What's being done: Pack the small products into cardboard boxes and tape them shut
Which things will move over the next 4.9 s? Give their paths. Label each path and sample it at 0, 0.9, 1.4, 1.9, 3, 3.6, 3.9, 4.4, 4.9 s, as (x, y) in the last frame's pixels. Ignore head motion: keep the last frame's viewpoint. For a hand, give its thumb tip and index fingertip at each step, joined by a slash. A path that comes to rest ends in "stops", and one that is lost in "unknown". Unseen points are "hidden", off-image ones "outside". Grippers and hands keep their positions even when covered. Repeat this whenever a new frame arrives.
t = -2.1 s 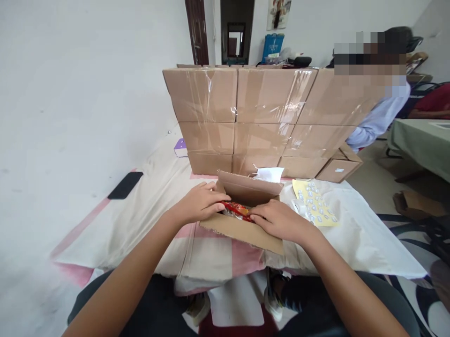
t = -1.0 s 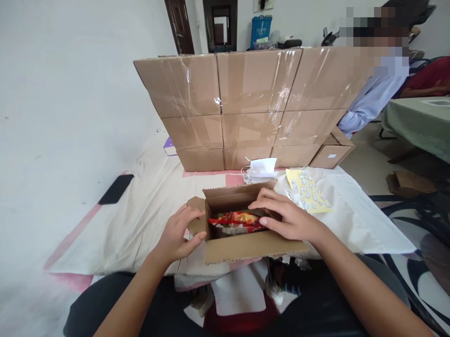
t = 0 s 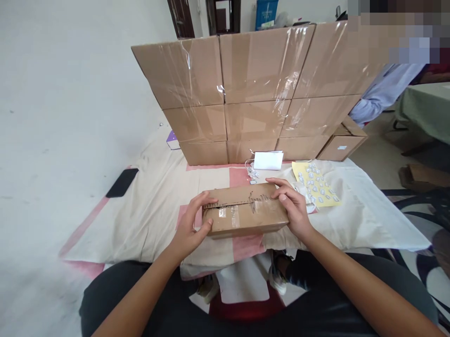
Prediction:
long cardboard box: (245, 210) (239, 199) stops
piece of clear tape: hidden hidden hidden hidden (313, 214) (321, 211) (313, 208) (263, 245) (221, 239)
left hand: (209, 216)/(207, 192) (221, 211)/(224, 197) (293, 254)/(313, 247) (310, 214)/(298, 183) (311, 213)/(299, 183) (313, 214)/(299, 185) (308, 213)/(310, 199) (258, 247)/(263, 252) (213, 240)/(220, 240)
right hand: (279, 193)/(274, 199) (325, 189)/(316, 196) (306, 193)/(306, 203) (307, 195)/(308, 204) (314, 212)/(321, 222) (324, 209)/(328, 220) (325, 208)/(327, 219) (265, 243)/(267, 252) (250, 216)/(253, 194)

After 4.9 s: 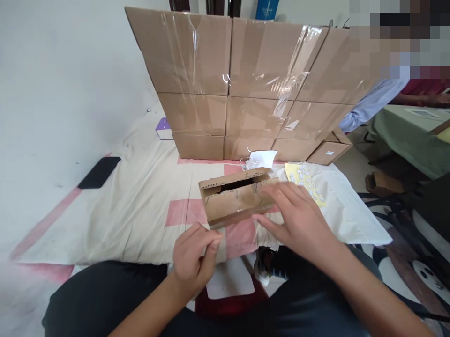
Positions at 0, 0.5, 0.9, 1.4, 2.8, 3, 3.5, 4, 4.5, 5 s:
long cardboard box: (237, 198) (233, 197) (231, 199) (232, 199) (233, 201) (233, 201) (233, 201) (233, 201) (233, 188) (233, 190)
piece of clear tape: (222, 238) (214, 192) (230, 191) (226, 194) (225, 202) (225, 202) (225, 202) (225, 202) hidden hidden
small white label sticker: hidden hidden hidden hidden hidden hidden hidden (304, 181) (286, 194) (262, 204)
left hand: (214, 238)/(223, 239) (212, 190)/(209, 198) (231, 204)/(225, 200) (228, 201)/(223, 193) (269, 256)/(273, 264) (263, 256)/(269, 264) (257, 255)/(265, 262) (258, 257)/(265, 263) (224, 207)/(232, 185) (224, 210)/(232, 188)
right hand: (253, 214)/(256, 192) (232, 218)/(233, 180) (232, 218)/(231, 181) (232, 219)/(232, 183) (308, 184)/(302, 181) (300, 185)/(297, 183) (303, 186)/(296, 186) (309, 186)/(302, 183) (288, 194)/(285, 194) (264, 205)/(261, 195)

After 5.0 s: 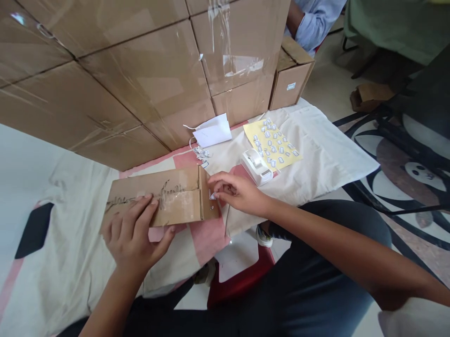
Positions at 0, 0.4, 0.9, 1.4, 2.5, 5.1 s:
long cardboard box: (163, 198) (163, 199) (164, 200) (164, 202) (146, 181) hidden
left hand: (172, 221)/(156, 200) (171, 221)/(157, 201) (173, 222)/(159, 201) (173, 223)/(160, 200) (168, 223)/(149, 226) unknown
right hand: (215, 196)/(207, 185) (214, 198)/(208, 185) (211, 200)/(206, 174) (210, 197)/(207, 182) (212, 222)/(217, 154) unknown

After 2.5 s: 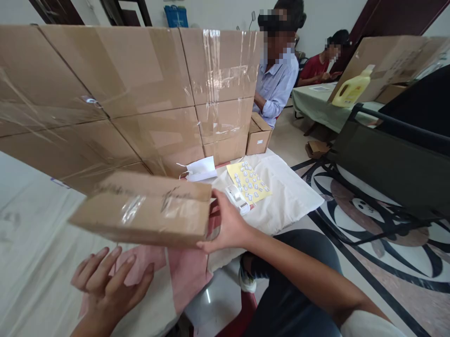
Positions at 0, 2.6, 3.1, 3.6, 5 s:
purple tissue pack: hidden (61, 169) hidden hidden (170, 262)
small cardboard box: hidden hidden (16, 125) outside (111, 224)

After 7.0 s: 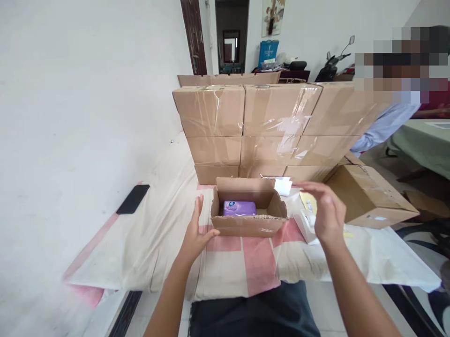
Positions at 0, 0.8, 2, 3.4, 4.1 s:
piece of clear tape: hidden hidden hidden (324, 247) (327, 260)
left hand: (218, 228)/(199, 198) (216, 209)/(211, 191) (264, 244)/(277, 237) (316, 247)/(311, 210) (308, 250)/(312, 249)
right hand: (309, 194)/(290, 185) (274, 215)/(280, 184) (330, 228)/(321, 226) (318, 248)/(330, 259) (334, 263)/(332, 274)

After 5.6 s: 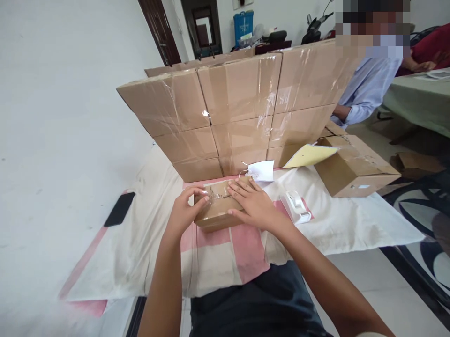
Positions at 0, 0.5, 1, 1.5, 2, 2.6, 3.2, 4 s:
piece of clear tape: (209, 195) (206, 199) (203, 200) (206, 196) (207, 204) (207, 204) (207, 204) hidden
small white label sticker: hidden hidden hidden hidden hidden hidden (305, 186) (256, 198)
left hand: (207, 197)/(205, 199) (206, 202)/(202, 200) (203, 203)/(201, 199) (208, 196)/(200, 184) unknown
right hand: (228, 211)/(226, 188) (228, 210)/(227, 189) (227, 209)/(227, 189) (228, 209)/(228, 188) (284, 192)/(279, 187) (300, 191)/(296, 191) (302, 187)/(301, 189) (256, 197)/(255, 200)

